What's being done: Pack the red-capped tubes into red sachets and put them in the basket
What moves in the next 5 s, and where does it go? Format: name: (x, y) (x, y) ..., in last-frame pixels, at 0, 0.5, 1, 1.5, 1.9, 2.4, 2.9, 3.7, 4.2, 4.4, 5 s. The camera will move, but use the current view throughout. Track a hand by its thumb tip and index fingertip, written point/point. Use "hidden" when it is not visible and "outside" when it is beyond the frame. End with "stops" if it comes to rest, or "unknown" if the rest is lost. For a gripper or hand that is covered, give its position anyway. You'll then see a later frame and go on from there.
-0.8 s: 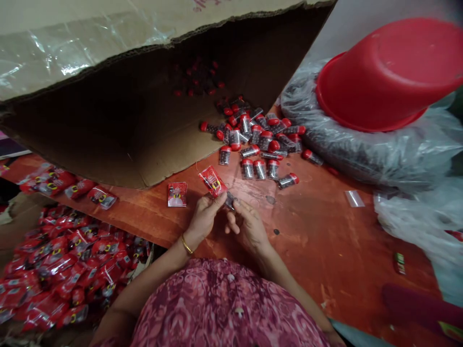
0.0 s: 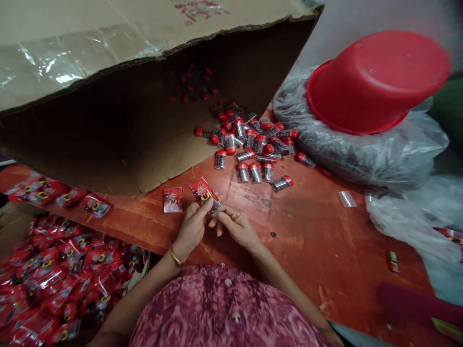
red-capped tube: (243, 173) (240, 171) (225, 192) (229, 191) (229, 191) (229, 191) (229, 191) (230, 185) (235, 193) (238, 201) (228, 214)
red printed sachet: (173, 200) (173, 200) (173, 200) (192, 193) (194, 194) (192, 196) (195, 193) (199, 198) (198, 194) (201, 194) (206, 197)
left hand: (217, 199)/(222, 206) (97, 233)/(97, 242) (166, 206)/(162, 201) (190, 202)/(185, 199) (197, 193)/(193, 186) (197, 194)/(194, 186) (195, 186)/(195, 183) (204, 194)/(202, 199) (200, 188)/(196, 193) (204, 188)/(201, 193) (208, 190)/(206, 197)
right hand: (217, 211)/(213, 219) (237, 176)/(241, 166) (219, 207)/(219, 196) (199, 202)/(199, 192) (205, 198)/(199, 188) (207, 204)/(202, 199) (207, 195)/(203, 193) (225, 190)/(226, 194) (235, 196)/(237, 194) (238, 208)/(235, 197) (230, 217)/(224, 214)

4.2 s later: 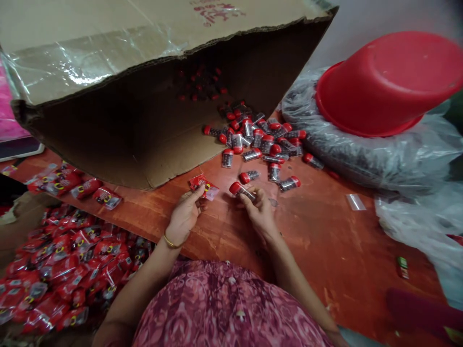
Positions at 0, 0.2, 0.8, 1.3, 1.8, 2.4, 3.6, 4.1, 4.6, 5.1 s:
red-capped tube: (242, 191) (246, 199) (237, 210) (236, 212) (236, 214) (231, 202) hidden hidden hidden hidden
red printed sachet: (207, 190) (210, 190) (215, 193) (217, 195) (217, 197) (218, 188) hidden hidden hidden hidden
red-capped tube: (249, 176) (249, 176) (249, 176) (249, 176) (249, 176) (249, 176) (240, 187) (238, 195) (241, 194) (244, 192)
red printed sachet: (197, 181) (197, 181) (197, 181) (197, 181) (197, 181) (197, 181) (197, 181) (203, 185) (220, 181) (218, 192)
left hand: (209, 184)/(205, 189) (213, 184)/(209, 190) (217, 187)/(214, 193) (221, 190)/(218, 195) (220, 191)/(219, 198) (230, 195)/(226, 196) (98, 244)/(99, 248) (201, 188)/(205, 183) (216, 191)/(212, 179) (216, 201)/(214, 204)
right hand: (242, 194)/(244, 193) (246, 205)/(243, 194) (238, 213)/(232, 210) (237, 214)/(232, 212) (237, 216)/(232, 214) (234, 207)/(231, 205) (237, 189)/(240, 181) (238, 197)/(240, 187) (223, 187)/(220, 196) (216, 202)/(213, 214)

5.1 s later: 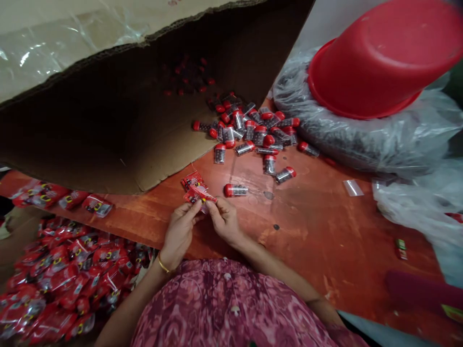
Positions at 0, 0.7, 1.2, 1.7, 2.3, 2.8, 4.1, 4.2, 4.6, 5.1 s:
red-capped tube: (235, 190) (234, 203) (227, 208) (222, 200) (212, 200) (213, 205) hidden hidden hidden hidden
red-capped tube: (285, 174) (285, 174) (285, 174) (285, 174) (285, 174) (285, 174) (271, 185) (252, 187) (233, 190) (237, 189)
left hand: (206, 202)/(205, 205) (207, 187)/(205, 191) (215, 192)/(215, 200) (223, 198)/(220, 196) (217, 190)/(221, 196) (219, 193)/(220, 196) unknown
right hand: (207, 202)/(206, 214) (243, 202)/(234, 205) (236, 205)/(227, 211) (235, 199)/(227, 201) (223, 204)/(218, 202) (223, 208)/(225, 208) (264, 189)/(264, 177) (250, 196)/(246, 184) (231, 197)/(231, 185) (208, 186)/(207, 190)

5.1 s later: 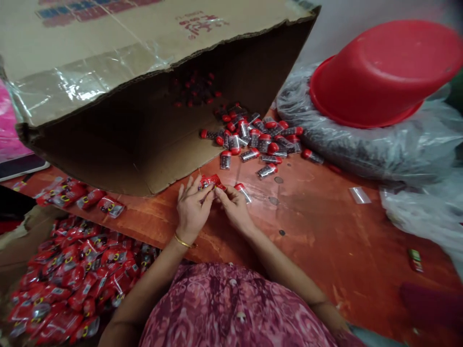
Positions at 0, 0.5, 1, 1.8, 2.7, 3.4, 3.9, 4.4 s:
red-capped tube: (243, 193) (243, 193) (243, 191) (234, 206) (227, 196) (223, 199) hidden hidden
red printed sachet: (211, 182) (215, 195) (213, 190) (220, 193) (213, 183) (212, 183) (196, 193) hidden
red-capped tube: (267, 171) (267, 171) (267, 171) (267, 171) (267, 171) (267, 171) (267, 171) (245, 181)
left hand: (212, 192)/(212, 182) (217, 198)/(215, 200) (211, 187)/(208, 195) (231, 200)/(225, 199) (227, 191)/(228, 201) (223, 193)/(227, 202) (199, 206)/(201, 209) (118, 239)/(120, 237)
right hand: (216, 189)/(214, 193) (219, 198)/(221, 212) (244, 197)/(241, 191) (232, 209)/(228, 213) (231, 204)/(231, 205) (228, 205)/(229, 207) (209, 198)/(219, 207) (246, 193)/(238, 180)

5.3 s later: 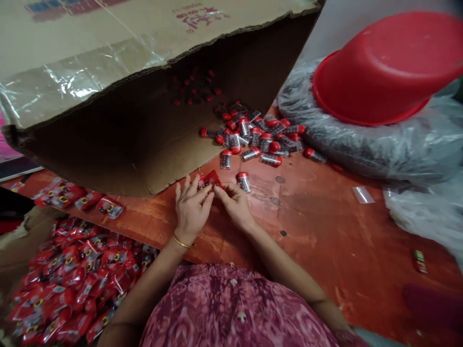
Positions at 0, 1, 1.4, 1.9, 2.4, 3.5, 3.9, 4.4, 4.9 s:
red-capped tube: (244, 182) (246, 183) (238, 207) (236, 199) (226, 192) (219, 193) (223, 192) (230, 193) (243, 200)
red printed sachet: (211, 180) (210, 186) (217, 189) (219, 189) (213, 181) (210, 177) (217, 182) (226, 182) (243, 197)
left hand: (212, 193)/(211, 182) (214, 184)/(211, 190) (223, 190)/(220, 195) (231, 195)/(227, 194) (222, 190)/(224, 194) (230, 194)/(235, 192) (230, 194)/(235, 194) (230, 195)/(230, 190) (236, 205)/(240, 199)
right hand: (215, 186)/(215, 189) (243, 183)/(247, 183) (238, 210)/(237, 210) (234, 200)/(233, 202) (228, 198)/(228, 201) (230, 202)/(224, 205) (230, 203)/(224, 203) (240, 205)/(235, 197) (239, 207)/(236, 204)

